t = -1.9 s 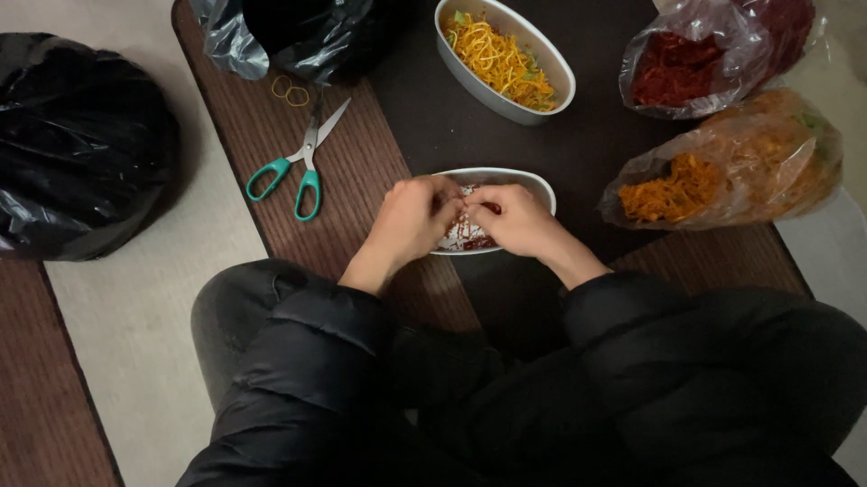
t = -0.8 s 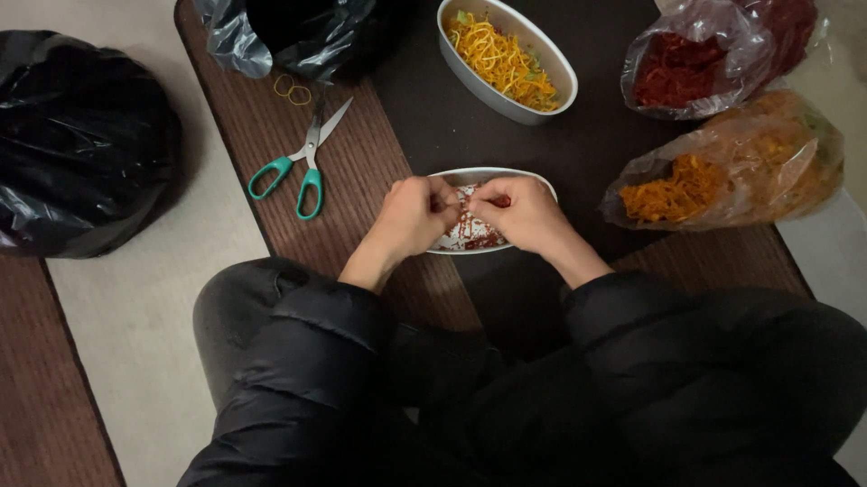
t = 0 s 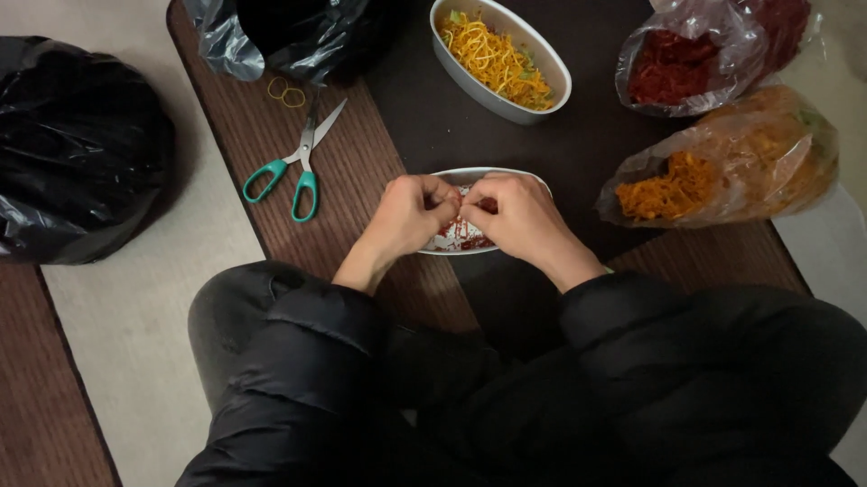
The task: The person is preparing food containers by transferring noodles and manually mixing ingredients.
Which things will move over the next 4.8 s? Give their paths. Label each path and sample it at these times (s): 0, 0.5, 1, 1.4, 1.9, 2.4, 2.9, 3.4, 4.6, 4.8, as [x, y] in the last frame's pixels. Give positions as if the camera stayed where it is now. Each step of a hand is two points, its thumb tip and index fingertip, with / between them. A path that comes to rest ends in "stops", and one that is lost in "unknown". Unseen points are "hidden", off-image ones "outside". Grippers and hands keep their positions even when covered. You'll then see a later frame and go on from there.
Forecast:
left hand: [459, 207]/[458, 204] [455, 210]/[449, 209] [463, 212]/[456, 209] [452, 202]/[448, 199] [434, 192]/[438, 187] [443, 213]/[434, 216] [438, 221]/[424, 222] [453, 228]/[456, 208] [442, 207]/[442, 212] [437, 208]/[436, 211]
right hand: [464, 211]/[463, 208] [463, 211]/[464, 206] [465, 207]/[468, 207] [474, 203]/[474, 201] [488, 204]/[483, 206] [469, 216]/[482, 223] [491, 199]/[474, 183] [472, 212]/[456, 191] [456, 218]/[451, 201] [453, 221]/[453, 203]

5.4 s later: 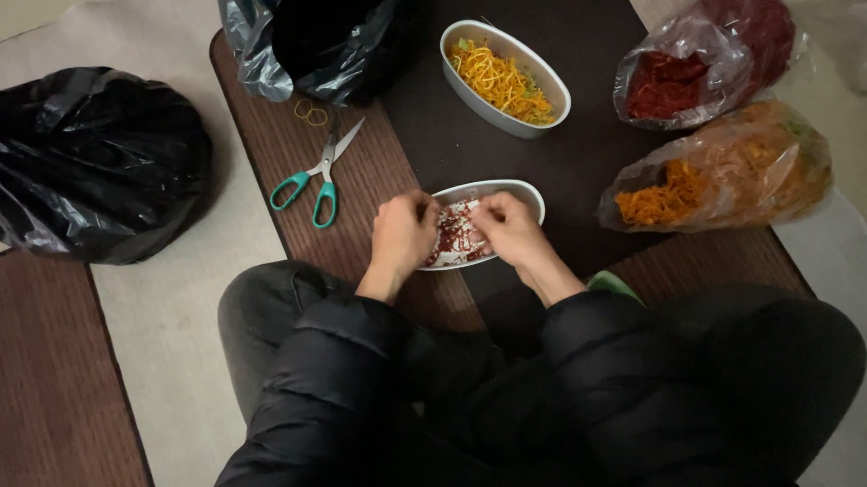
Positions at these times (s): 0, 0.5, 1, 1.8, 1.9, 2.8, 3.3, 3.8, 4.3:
left hand: [432, 205]/[435, 206] [435, 201]/[439, 202] [452, 223]/[457, 222] [454, 222]/[448, 230] [458, 231]/[454, 223] [444, 219]/[436, 230] [456, 232]/[444, 227] [461, 224]/[464, 210] [433, 199]/[437, 205]
right hand: [471, 211]/[473, 208] [481, 215]/[475, 214] [466, 218]/[466, 210] [471, 210]/[465, 203] [470, 211]/[467, 203] [486, 195]/[470, 206] [473, 222]/[480, 195] [473, 199]/[477, 192] [468, 216]/[460, 208]

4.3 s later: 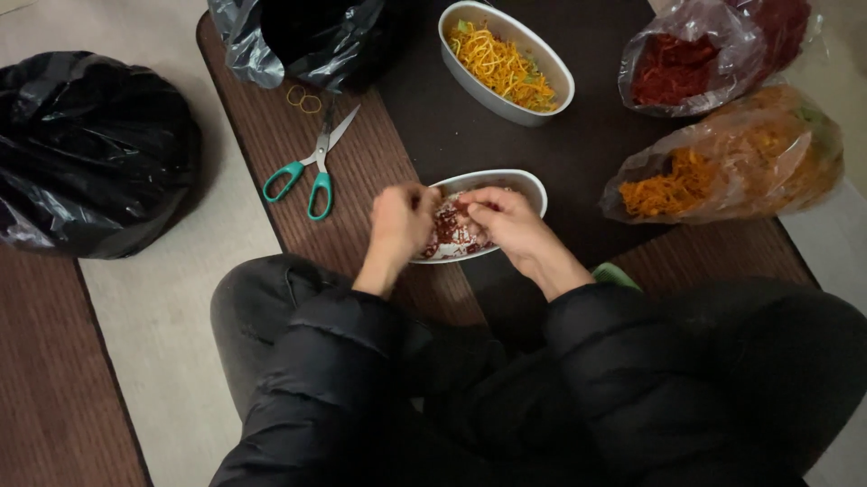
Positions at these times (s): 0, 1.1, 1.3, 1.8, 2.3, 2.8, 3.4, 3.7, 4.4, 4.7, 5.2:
left hand: [432, 190]/[436, 196] [443, 203]/[444, 202] [441, 204]/[444, 207] [458, 218]/[453, 202] [463, 210]/[467, 209] [449, 198]/[452, 201] [445, 189]/[449, 207] [455, 201]/[458, 204] [444, 204]/[446, 209] [460, 217]/[460, 209] [459, 210]/[462, 209]
right hand: [468, 208]/[459, 199] [470, 209]/[463, 210] [477, 207]/[471, 203] [475, 213]/[474, 194] [474, 207]/[470, 189] [465, 210]/[459, 202] [478, 205]/[472, 201] [474, 209]/[469, 194] [483, 198]/[478, 191] [472, 211]/[473, 196] [467, 206]/[468, 201]

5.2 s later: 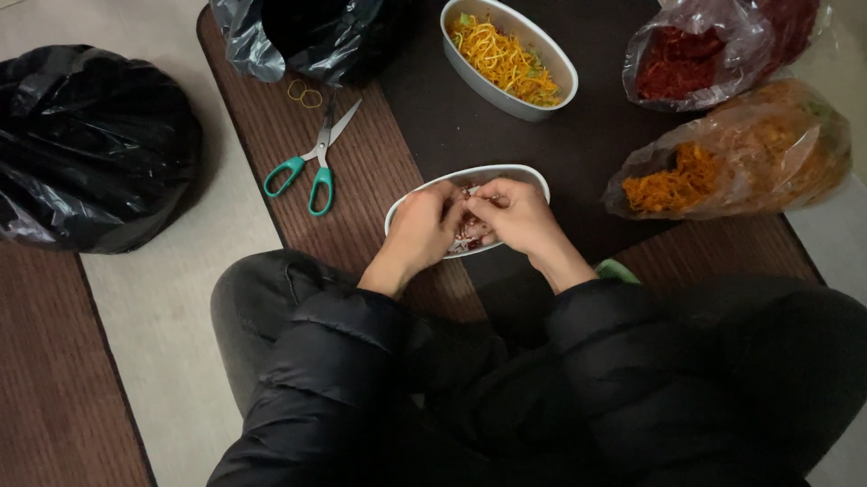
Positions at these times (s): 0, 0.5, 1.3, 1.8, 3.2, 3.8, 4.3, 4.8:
left hand: [461, 207]/[465, 206] [462, 211]/[456, 219] [465, 202]/[461, 211] [459, 196]/[456, 213] [464, 210]/[467, 194] [464, 211]/[458, 213] [458, 202]/[447, 218] [461, 229]/[459, 230]
right hand: [469, 203]/[471, 198] [488, 188]/[486, 189] [470, 200]/[465, 185] [477, 191]/[470, 188] [480, 201]/[476, 201] [483, 191]/[483, 214] [486, 196]/[480, 213] [481, 207]/[483, 197]

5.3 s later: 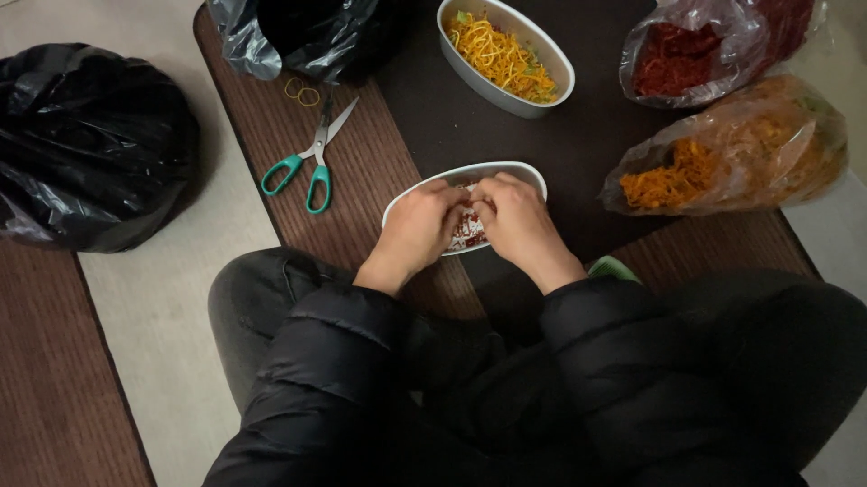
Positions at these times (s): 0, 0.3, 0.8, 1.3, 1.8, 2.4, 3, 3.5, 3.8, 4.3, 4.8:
left hand: [459, 212]/[462, 207] [465, 215]/[455, 214] [468, 212]/[454, 219] [455, 204]/[441, 225] [461, 217]/[465, 220] [463, 200]/[464, 192] [465, 196]/[470, 192] [457, 195]/[459, 198] [438, 180]/[442, 188] [446, 206]/[441, 215] [452, 204]/[453, 206]
right hand: [477, 206]/[475, 202] [476, 202]/[477, 205] [478, 198]/[481, 203] [493, 186]/[488, 189] [475, 197]/[475, 195] [476, 199]/[478, 194] [465, 193]/[465, 201] [469, 205]/[468, 210] [467, 208]/[463, 208] [481, 198]/[478, 197] [479, 199]/[477, 194]

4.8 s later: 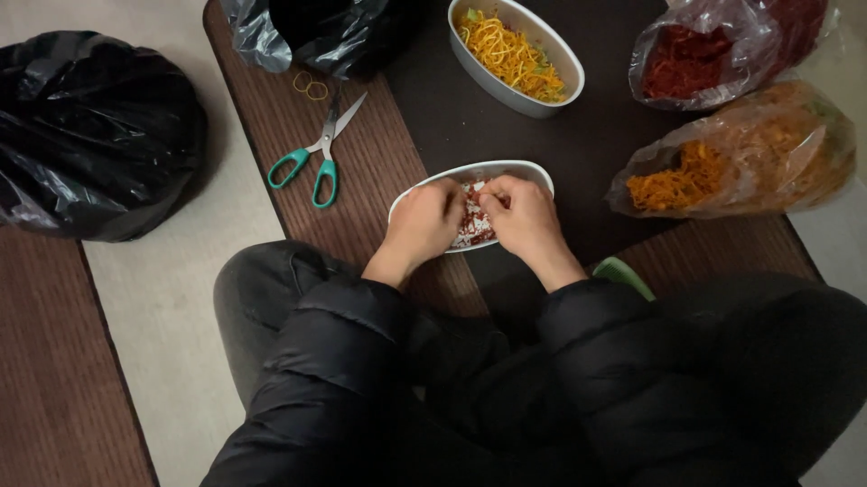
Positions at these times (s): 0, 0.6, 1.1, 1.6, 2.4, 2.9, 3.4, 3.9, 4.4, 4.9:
left hand: [458, 202]/[459, 204] [470, 208]/[470, 207] [433, 211]/[429, 210] [429, 215]/[430, 219] [450, 188]/[458, 180] [461, 188]/[468, 191] [456, 192]/[461, 195] [464, 200]/[465, 199] [465, 204]/[461, 211] [464, 194]/[470, 191]
right hand: [485, 197]/[483, 192] [488, 194]/[486, 198] [490, 202]/[498, 200] [506, 184]/[484, 184] [490, 194]/[481, 174] [478, 195]/[474, 179] [479, 197]/[475, 178] [480, 189]/[474, 184] [498, 181]/[479, 179] [486, 194]/[475, 182]

